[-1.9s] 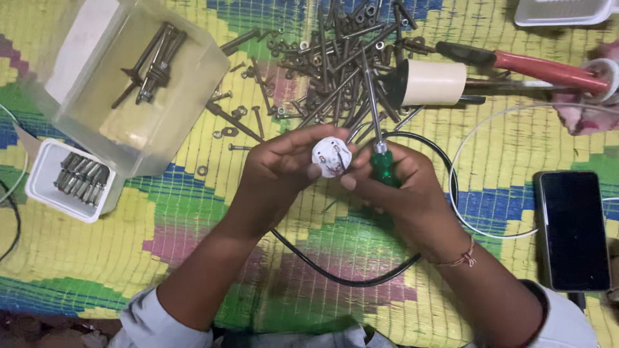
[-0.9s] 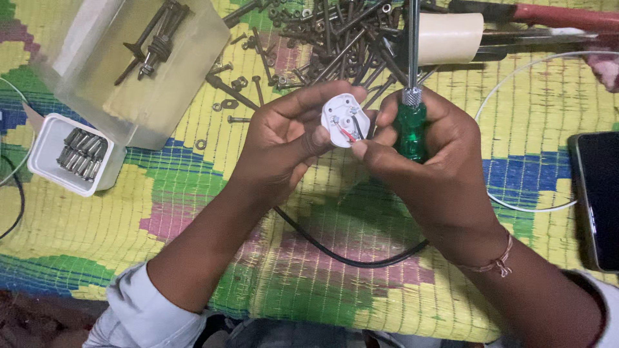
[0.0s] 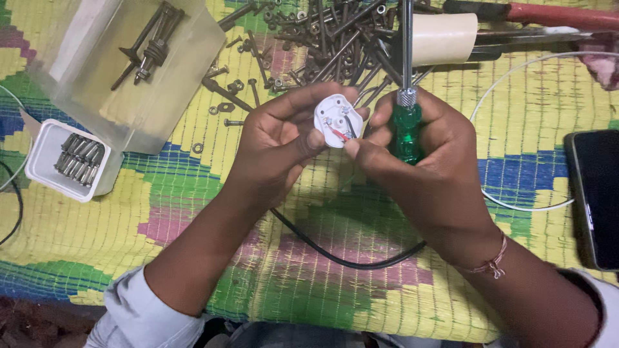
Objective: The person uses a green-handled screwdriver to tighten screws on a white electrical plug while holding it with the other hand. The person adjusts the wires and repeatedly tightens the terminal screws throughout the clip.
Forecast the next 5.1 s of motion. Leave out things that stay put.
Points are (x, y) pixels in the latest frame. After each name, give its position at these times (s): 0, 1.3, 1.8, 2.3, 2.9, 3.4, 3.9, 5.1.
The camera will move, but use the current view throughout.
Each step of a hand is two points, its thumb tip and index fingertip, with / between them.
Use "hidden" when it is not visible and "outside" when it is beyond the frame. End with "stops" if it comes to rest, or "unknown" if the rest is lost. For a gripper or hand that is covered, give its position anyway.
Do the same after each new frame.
white electrical plug with black cord: (338, 121) (337, 118) (294, 87) (279, 77) (274, 75) (274, 74) (267, 71) (268, 70)
green-handled screwdriver: (406, 97) (390, 103) (365, 103) (348, 113) (339, 113) (340, 111) (339, 106) (334, 113)
left hand: (323, 135)/(336, 87) (329, 133)/(342, 87) (296, 102)/(263, 35) (277, 91)/(232, 33) (275, 89)/(230, 26) (275, 88)/(228, 25) (268, 89)/(208, 19) (270, 85)/(249, 30)
right hand: (356, 148)/(372, 132) (336, 149)/(363, 136) (366, 119)/(377, 96) (377, 139)/(385, 112) (365, 132)/(365, 122) (368, 133)/(367, 117) (368, 130)/(367, 114) (357, 136)/(372, 115)

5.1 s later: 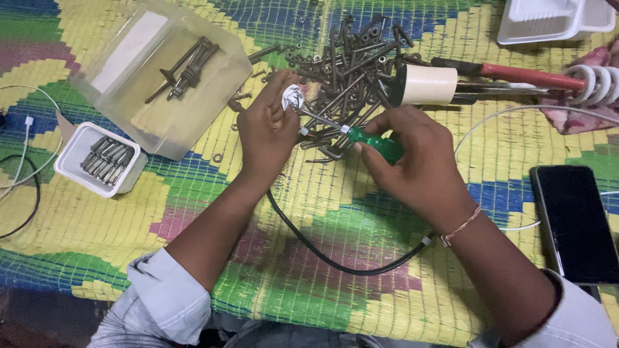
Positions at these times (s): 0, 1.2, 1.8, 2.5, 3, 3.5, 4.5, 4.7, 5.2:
green-handled screwdriver: (346, 130) (344, 126) (342, 127) (345, 125) (343, 129) (348, 131) (342, 139) (342, 144) (346, 138)
right hand: (362, 148)/(375, 133) (361, 148)/(372, 134) (359, 151)/(369, 137) (360, 150)/(367, 134) (360, 154)/(371, 139) (361, 142)/(375, 136) (349, 161)/(359, 149) (349, 152)/(346, 159) (351, 157)/(356, 135)

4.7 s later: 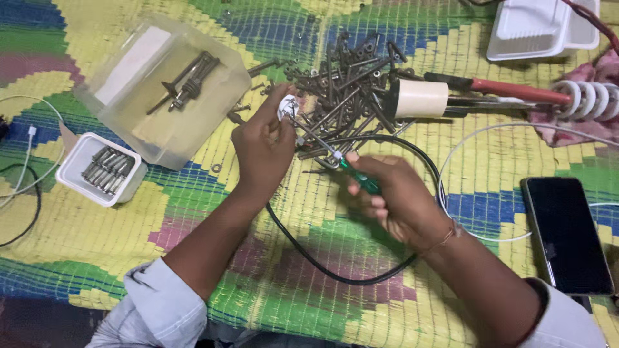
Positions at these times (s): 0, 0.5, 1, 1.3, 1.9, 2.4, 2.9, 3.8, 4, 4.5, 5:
left hand: (285, 122)/(282, 82) (286, 117)/(283, 78) (286, 120)/(287, 78) (283, 118)/(285, 79) (286, 123)/(291, 87) (289, 124)/(298, 92) (281, 100)/(285, 78) (292, 121)/(287, 74) (290, 121)/(292, 78) (287, 117)/(272, 65) (282, 119)/(285, 82)
right hand: (345, 164)/(342, 171) (346, 169)/(351, 147) (353, 171)/(355, 155) (345, 172)/(351, 148) (341, 171)/(342, 153) (344, 166)/(347, 154) (346, 167)/(350, 145) (347, 170)/(347, 150) (347, 167)/(348, 151) (340, 166)/(340, 151) (340, 165)/(337, 178)

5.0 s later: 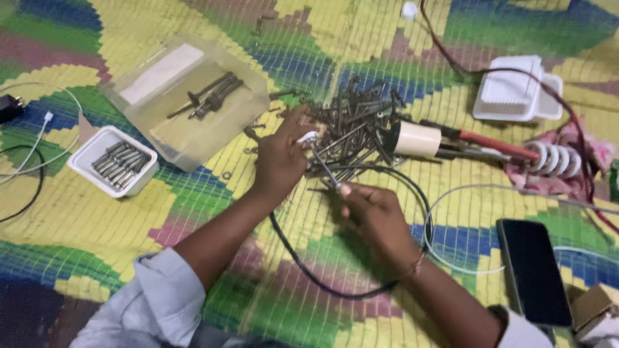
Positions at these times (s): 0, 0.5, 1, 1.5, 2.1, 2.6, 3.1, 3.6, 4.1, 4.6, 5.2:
white electrical plug with black cord: (308, 138) (314, 129) (349, 156) (345, 157) (346, 150) (350, 156) (349, 163) (349, 173) (350, 171) (346, 178) (346, 175)
green-handled screwdriver: (339, 187) (387, 166) (364, 187) (382, 176) (401, 165) (403, 164) (397, 169) (389, 180) (389, 178) (376, 182) (373, 179)
left hand: (297, 141)/(310, 110) (312, 133)/(308, 106) (334, 159)/(345, 143) (325, 150)/(340, 137) (339, 161)/(342, 130) (343, 170)/(346, 136) (339, 177)/(340, 135) (344, 189)/(353, 154) (343, 177)/(357, 155) (342, 167)/(355, 177) (341, 161)/(361, 170)
right hand: (345, 188)/(340, 199) (369, 180)/(375, 180) (347, 198)/(349, 177) (357, 192)/(357, 178) (378, 175)/(380, 165) (382, 174)/(385, 164) (378, 182)/(378, 171) (384, 186)/(388, 173) (384, 190)/(385, 174) (373, 196)/(375, 183) (366, 196)/(369, 185)

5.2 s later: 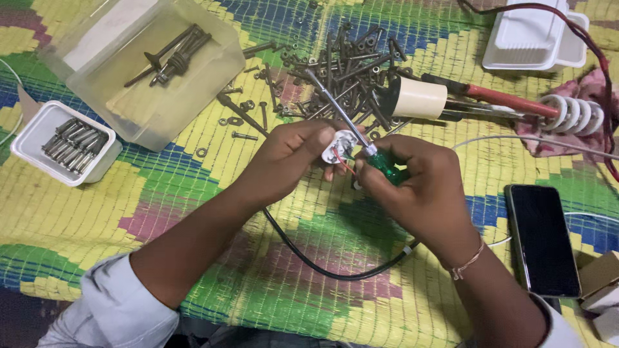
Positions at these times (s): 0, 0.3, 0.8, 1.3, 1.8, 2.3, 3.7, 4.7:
white electrical plug with black cord: (339, 147) (342, 145) (344, 146) (345, 149) (343, 147) (324, 126) (339, 151) (327, 159)
green-handled screwdriver: (370, 150) (371, 153) (367, 156) (367, 155) (361, 155) (379, 136) (413, 140) (402, 127)
left hand: (332, 131)/(356, 140) (330, 135)/(353, 134) (331, 139)/(353, 132) (333, 146)/(348, 143) (333, 143)/(351, 131) (311, 112)/(330, 108) (332, 135)/(351, 135) (324, 118)/(350, 152)
right hand: (363, 170)/(365, 157) (367, 170)/(375, 153) (366, 173)/(375, 154) (367, 174)/(375, 151) (367, 180)/(370, 148) (381, 154)/(387, 130) (389, 139)/(385, 127) (406, 136)/(407, 102)

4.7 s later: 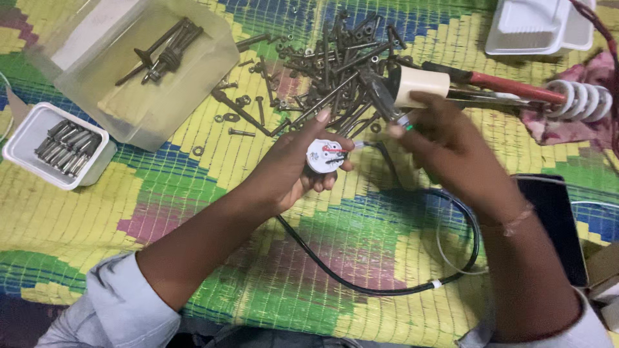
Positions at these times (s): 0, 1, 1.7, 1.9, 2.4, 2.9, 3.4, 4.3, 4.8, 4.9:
white electrical plug with black cord: (325, 156) (289, 150) (284, 145) (281, 144) (278, 140) (285, 140) (294, 142) (316, 171) (322, 177) (322, 176)
green-handled screwdriver: (401, 121) (378, 164) (373, 162) (370, 160) (364, 156) (358, 167) (429, 172) (359, 200) (355, 214) (352, 213)
left hand: (320, 114)/(349, 148) (273, 86)/(308, 152) (272, 85)/(302, 148) (268, 83)/(296, 148) (268, 85)/(290, 135) (281, 89)/(298, 146) (287, 92)/(308, 142) (316, 122)/(338, 158) (319, 126)/(339, 171) (319, 125)/(338, 169)
right hand: (405, 131)/(406, 95) (385, 174)/(389, 158) (379, 174)/(385, 155) (377, 174)/(385, 157) (374, 167)/(394, 126) (379, 169)/(382, 124) (463, 143)/(448, 133) (351, 201)/(328, 172) (341, 209)/(330, 195) (337, 214)/(332, 201)

